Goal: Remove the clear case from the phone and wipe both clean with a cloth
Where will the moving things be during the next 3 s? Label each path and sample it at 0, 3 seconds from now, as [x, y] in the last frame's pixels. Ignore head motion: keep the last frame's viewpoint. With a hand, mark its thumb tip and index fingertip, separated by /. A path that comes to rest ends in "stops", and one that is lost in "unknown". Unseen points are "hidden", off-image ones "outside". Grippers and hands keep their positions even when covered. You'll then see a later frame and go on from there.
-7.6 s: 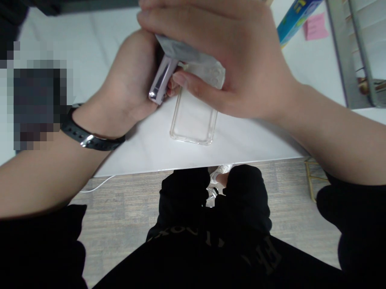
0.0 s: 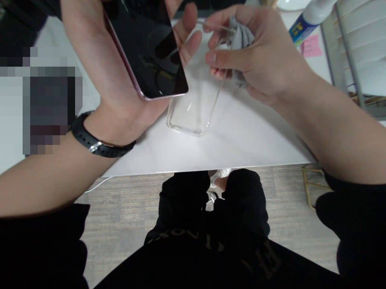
lilac smartphone: [148, 44] [191, 34]
clear phone case: [198, 82] [193, 35]
gray cleaning cloth: [240, 48] [241, 58]
left hand: outside [186, 10]/outside
right hand: [210, 65]/[212, 28] outside/[227, 41]

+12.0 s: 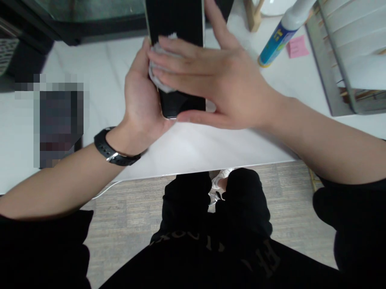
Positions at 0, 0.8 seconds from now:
lilac smartphone: [177, 50] [162, 60]
clear phone case: [177, 50] [162, 60]
gray cleaning cloth: [164, 66] [161, 76]
left hand: [150, 43]/[178, 34] [139, 46]/[168, 33]
right hand: [179, 119]/[158, 89] [181, 128]/[137, 70]

